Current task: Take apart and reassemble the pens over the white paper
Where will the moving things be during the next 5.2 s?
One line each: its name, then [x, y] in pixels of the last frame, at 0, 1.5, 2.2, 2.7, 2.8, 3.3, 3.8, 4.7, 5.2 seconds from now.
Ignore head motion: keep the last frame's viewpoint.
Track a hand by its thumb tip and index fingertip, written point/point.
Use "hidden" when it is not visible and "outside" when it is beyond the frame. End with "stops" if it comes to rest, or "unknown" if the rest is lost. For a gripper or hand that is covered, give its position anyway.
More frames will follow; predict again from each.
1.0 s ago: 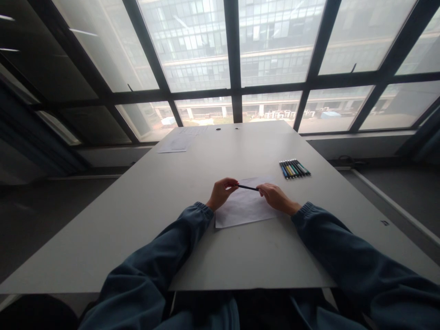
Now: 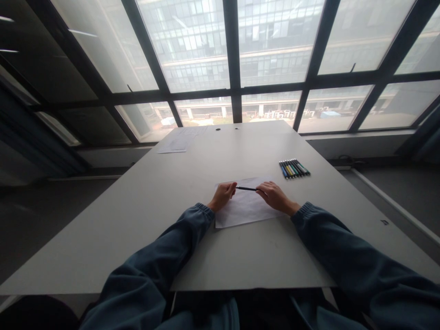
black pen: [248, 189] [249, 189] [249, 189] [249, 188] [249, 188] [250, 185] [269, 185] [260, 180] [264, 181]
left hand: [236, 182]/[232, 197] [239, 186]/[237, 195] [234, 182]/[232, 195] [240, 186]/[238, 192] [240, 187]/[239, 189] [239, 188]/[238, 190] [236, 185]/[239, 188] [245, 203]/[247, 188] [247, 204]/[249, 192]
right hand: [256, 192]/[256, 193] [256, 192]/[256, 193] [257, 191]/[257, 192] [257, 192]/[256, 193] [257, 191]/[256, 193] [260, 185]/[258, 183] [281, 166]/[277, 178] [274, 168]/[262, 178] [253, 183]/[256, 185]

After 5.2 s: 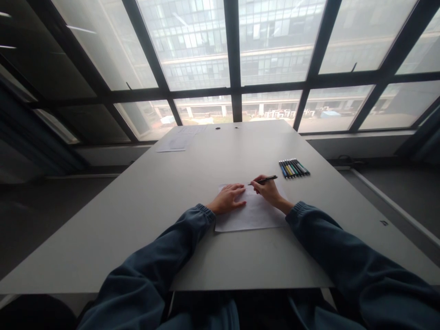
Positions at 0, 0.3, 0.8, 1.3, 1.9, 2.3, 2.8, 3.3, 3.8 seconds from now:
black pen: [263, 181] [260, 183] [261, 182] [253, 189] [254, 184] [275, 160] [277, 164] [279, 169] [279, 169]
left hand: [245, 203]/[247, 191] [246, 202]/[248, 190] [246, 202]/[248, 190] [250, 203]/[254, 193] [250, 202]/[256, 191] [244, 195]/[249, 185] [241, 195]/[244, 193] [226, 188]/[227, 177] [226, 198]/[226, 185]
right hand: [251, 182]/[254, 184] [249, 185]/[254, 188] [251, 184]/[255, 187] [251, 191]/[247, 182] [256, 185]/[248, 174] [273, 157]/[276, 145] [278, 167]/[277, 168] [276, 176]/[273, 169] [262, 193]/[259, 181]

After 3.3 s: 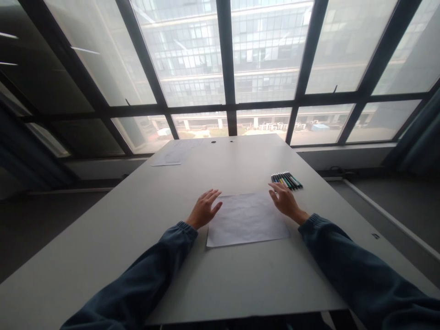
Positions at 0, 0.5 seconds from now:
left hand: [221, 203]/[222, 192] [221, 214]/[222, 201]
right hand: [271, 190]/[268, 184] [257, 207]/[254, 196]

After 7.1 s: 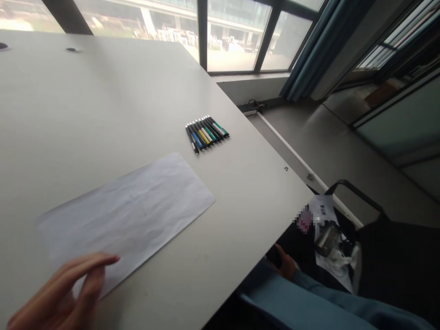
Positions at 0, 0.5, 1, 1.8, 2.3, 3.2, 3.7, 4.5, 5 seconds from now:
bunch of colored pens: [208, 133] [208, 133] [208, 133] [203, 141] [209, 135] hidden outside outside outside

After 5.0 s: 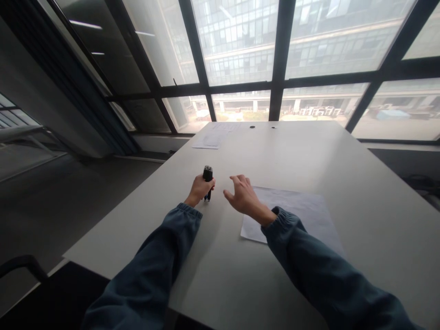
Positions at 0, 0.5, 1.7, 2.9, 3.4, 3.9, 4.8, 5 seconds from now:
white sheet of paper: [289, 217] [288, 204] [293, 191] [298, 188] stops
bunch of colored pens: [208, 183] [207, 182] [224, 181] stops
white pen with black grip: hidden hidden hidden [269, 186] [287, 186] [286, 190] stops
left hand: [215, 181]/[214, 181] [211, 186]/[210, 181] [229, 183]/[226, 172] [272, 188]/[270, 188] [271, 191]/[270, 184] [269, 190]/[269, 188] stops
right hand: [225, 191]/[228, 179] [262, 196]/[261, 186] [265, 187]/[263, 180] [279, 194]/[273, 193] [306, 191]/[299, 186] [304, 194]/[302, 191] [311, 192]/[310, 191] [310, 193]/[310, 192]

